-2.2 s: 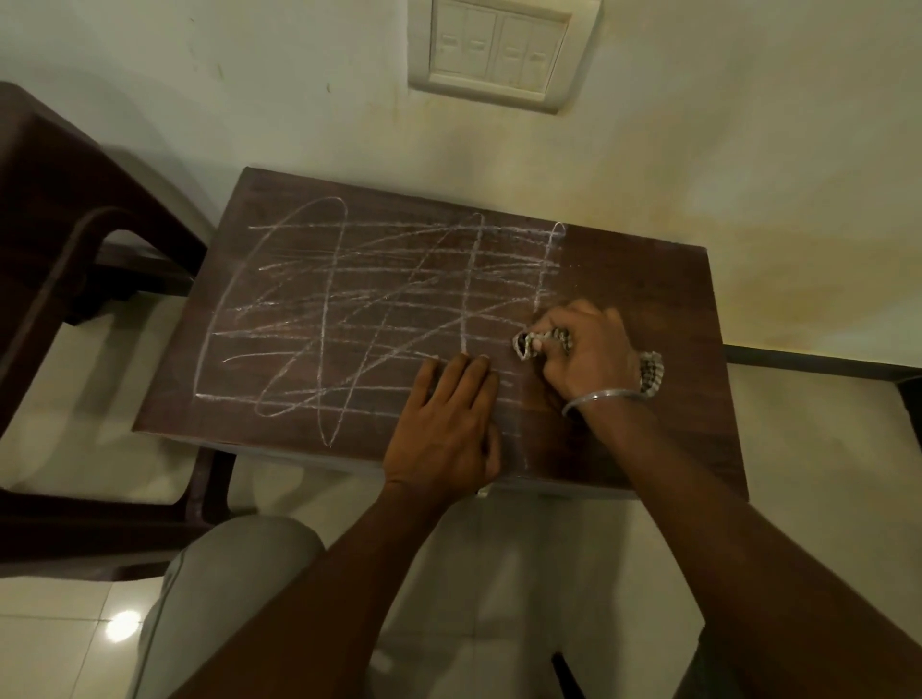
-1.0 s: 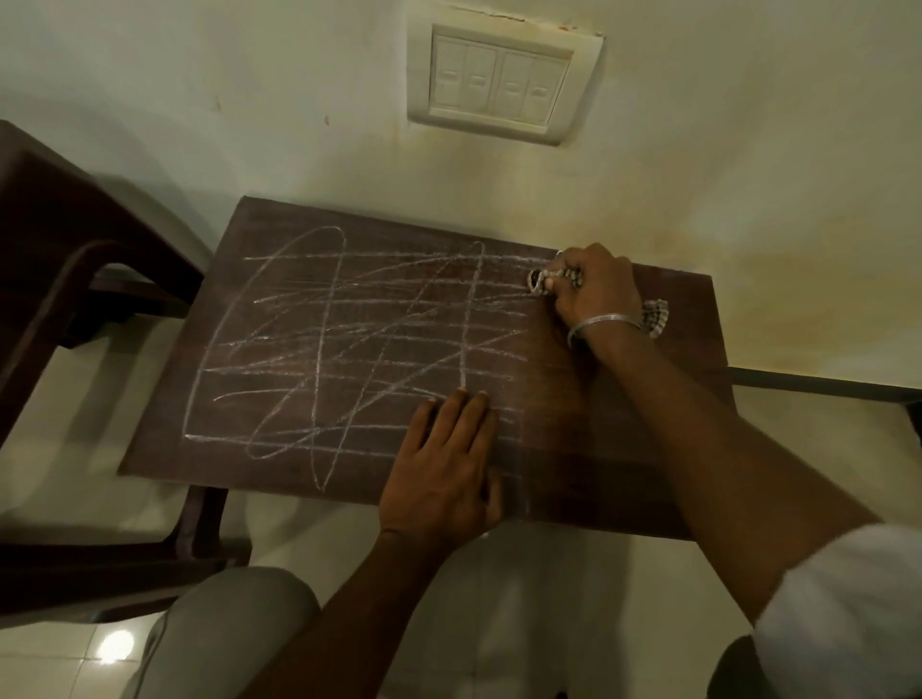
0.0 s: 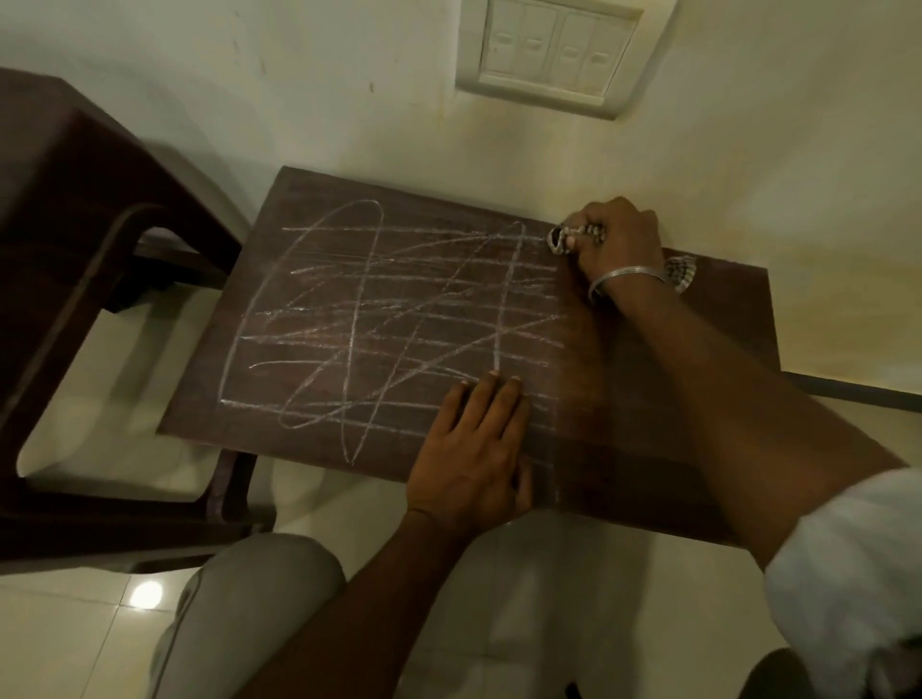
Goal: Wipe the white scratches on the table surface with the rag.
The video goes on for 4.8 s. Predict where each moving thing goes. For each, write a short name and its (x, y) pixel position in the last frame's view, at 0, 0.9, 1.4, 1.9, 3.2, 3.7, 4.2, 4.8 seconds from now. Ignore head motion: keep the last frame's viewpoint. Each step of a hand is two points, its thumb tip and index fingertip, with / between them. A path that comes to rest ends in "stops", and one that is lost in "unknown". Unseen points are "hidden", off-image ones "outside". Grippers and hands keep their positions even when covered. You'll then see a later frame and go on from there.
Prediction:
black-and-white checkered rag: (621, 252) (625, 259) (599, 295) (598, 320) (577, 457) (572, 476) (557, 497) (545, 455)
left hand: (520, 457)/(508, 404) (520, 460)/(508, 405) (517, 458)/(509, 401) (515, 440)/(502, 395) (446, 391)/(440, 373) (444, 402)/(439, 379) (433, 409)/(428, 379) (417, 441)/(418, 378)
right hand: (575, 242)/(564, 238) (589, 237)/(581, 232) (554, 279)/(547, 277) (552, 302)/(544, 299) (530, 438)/(515, 422) (518, 458)/(504, 444) (500, 480)/(492, 471) (493, 433)/(484, 423)

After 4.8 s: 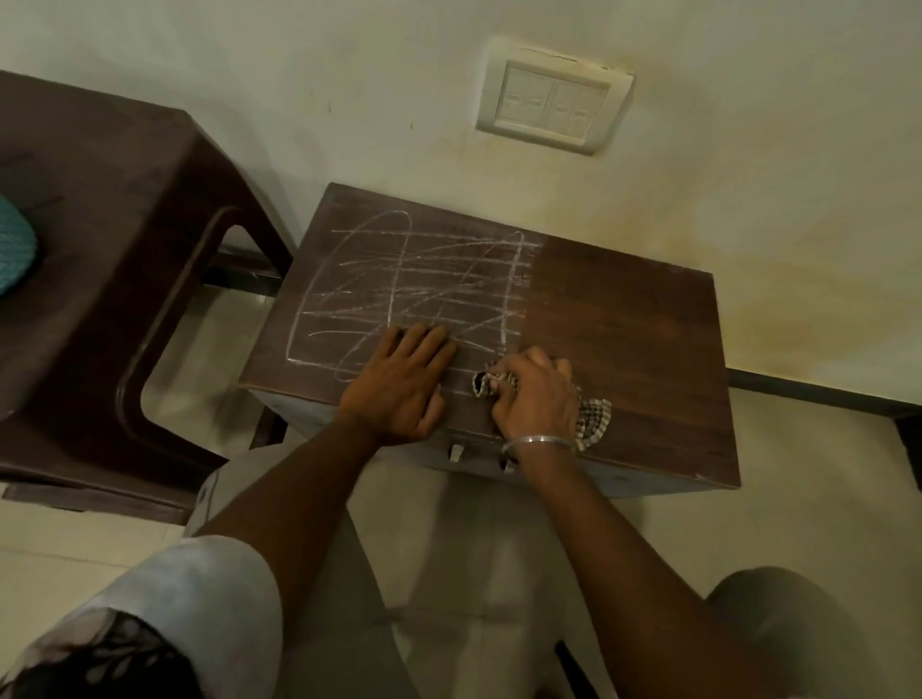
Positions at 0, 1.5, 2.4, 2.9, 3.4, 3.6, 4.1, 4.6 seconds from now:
black-and-white checkered rag: (542, 402) (539, 360) (551, 319) (558, 290) (561, 275) (563, 294) (564, 251) (544, 244)
left hand: (443, 392)/(440, 348) (440, 394)/(432, 357) stops
right hand: (501, 387)/(495, 379) (492, 344)/(494, 340) (508, 303)/(503, 301) (517, 271)/(512, 273) (524, 252)/(518, 253) (523, 274)/(518, 273) (531, 231)/(527, 228) (509, 226)/(502, 227)

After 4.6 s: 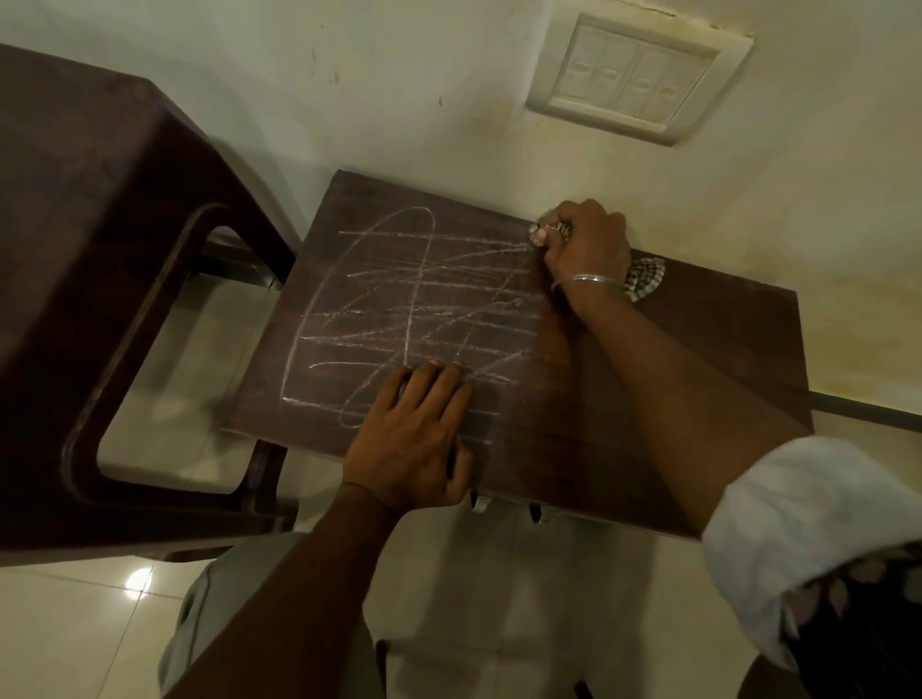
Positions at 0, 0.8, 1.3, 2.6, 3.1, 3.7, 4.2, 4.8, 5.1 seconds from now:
black-and-white checkered rag: (598, 255) (585, 331) (577, 365) (550, 479) (534, 440) (532, 427) (533, 402) (535, 407) (541, 353)
left hand: (464, 447)/(451, 396) (460, 450)/(448, 397) (462, 450)/(448, 396) (431, 450)/(437, 398) (358, 411)/(362, 376) (360, 408)/(359, 370) (356, 415)/(358, 373) stops
right hand: (555, 230)/(546, 231) (532, 315)/(527, 312) (518, 348)/(514, 345) (486, 461)/(483, 452) (478, 420)/(469, 415) (470, 412)/(467, 408) (473, 378)/(470, 374) (474, 385)/(473, 384) (485, 328)/(482, 326)

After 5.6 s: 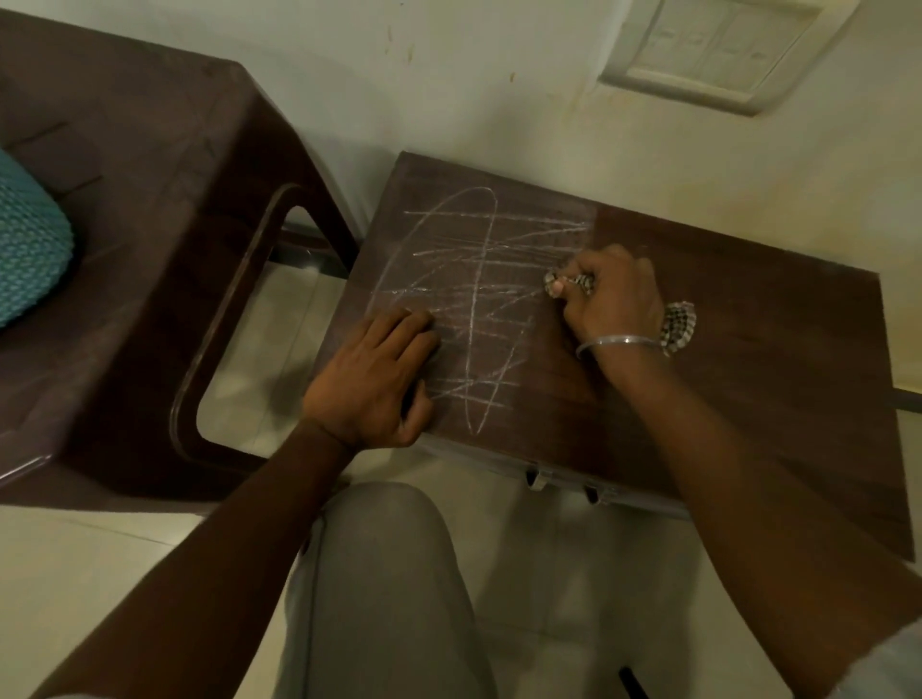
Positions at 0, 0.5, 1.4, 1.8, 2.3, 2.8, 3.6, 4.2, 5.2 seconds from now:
black-and-white checkered rag: (622, 304) (629, 291) (611, 269) (608, 265) (606, 244) (601, 270) (573, 377) (564, 390) (538, 362)
right hand: (562, 283)/(562, 283) (576, 271)/(573, 268) (550, 252)/(552, 252) (552, 292)/(561, 296) (546, 225)/(545, 228) (535, 249)/(536, 252) (505, 368)/(507, 364) (499, 380)/(497, 372) (477, 352)/(474, 349)

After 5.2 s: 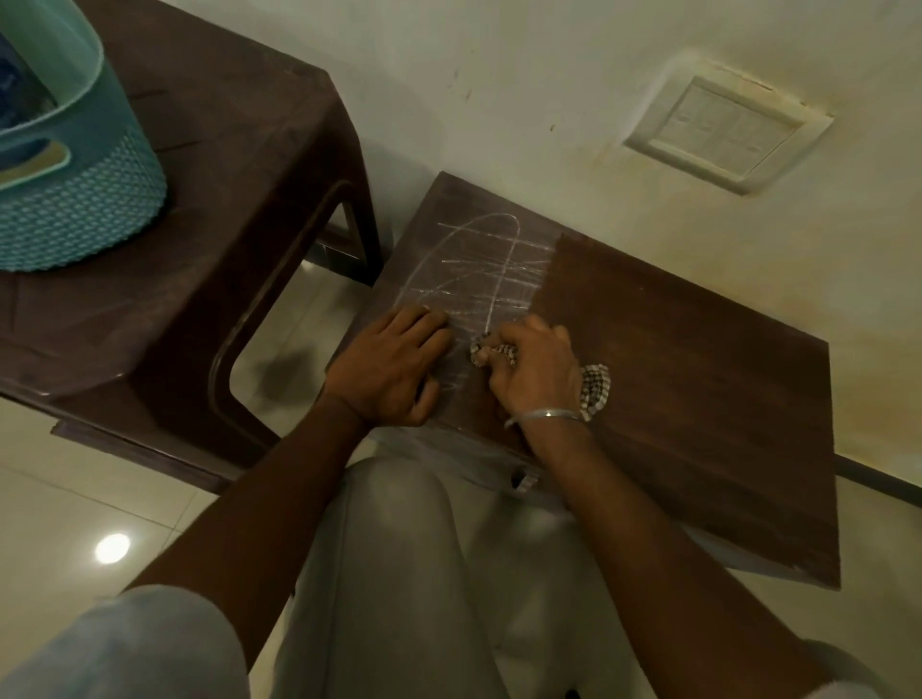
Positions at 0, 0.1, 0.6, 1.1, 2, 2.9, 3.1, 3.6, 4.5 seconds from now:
black-and-white checkered rag: (542, 370) (541, 371) (549, 345) (568, 324) (592, 262) (574, 246) (562, 291) (554, 297) (538, 325)
left hand: (436, 384)/(434, 346) (435, 386)/(433, 348) (435, 386)/(432, 347) (436, 388)/(440, 341) (437, 388)/(441, 342) (441, 387)/(441, 342) (440, 388)/(442, 341) (438, 390)/(442, 341) (404, 356)/(419, 323)
right hand: (488, 355)/(486, 351) (487, 358)/(485, 351) (496, 326)/(493, 321) (521, 299)/(517, 296) (554, 237)/(548, 238) (533, 220)/(527, 222) (512, 270)/(512, 268) (502, 276)/(503, 273) (484, 306)/(486, 310)

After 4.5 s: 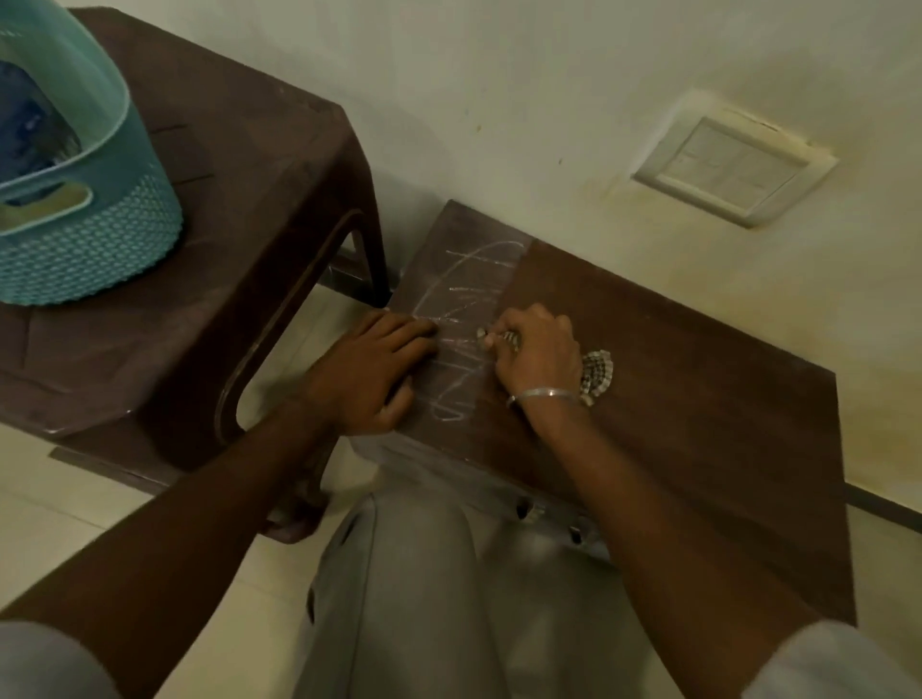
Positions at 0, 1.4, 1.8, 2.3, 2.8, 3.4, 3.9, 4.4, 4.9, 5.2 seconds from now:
black-and-white checkered rag: (546, 355) (508, 391) (508, 359) (530, 326) (546, 294) (562, 267) (542, 282) (525, 275) (522, 266) (520, 256)
left hand: (412, 386)/(426, 351) (398, 361)/(415, 339) (399, 363)/(416, 338) (400, 361)/(417, 333) (400, 358)/(418, 332) stops
right hand: (492, 335)/(494, 339) (451, 374)/(450, 369) (450, 342)/(451, 337) (477, 299)/(479, 300) (497, 266)/(497, 265) (521, 239)/(519, 239) (498, 259)/(495, 260) (476, 253)/(476, 254) (475, 244)/(474, 244) (475, 232)/(476, 235)

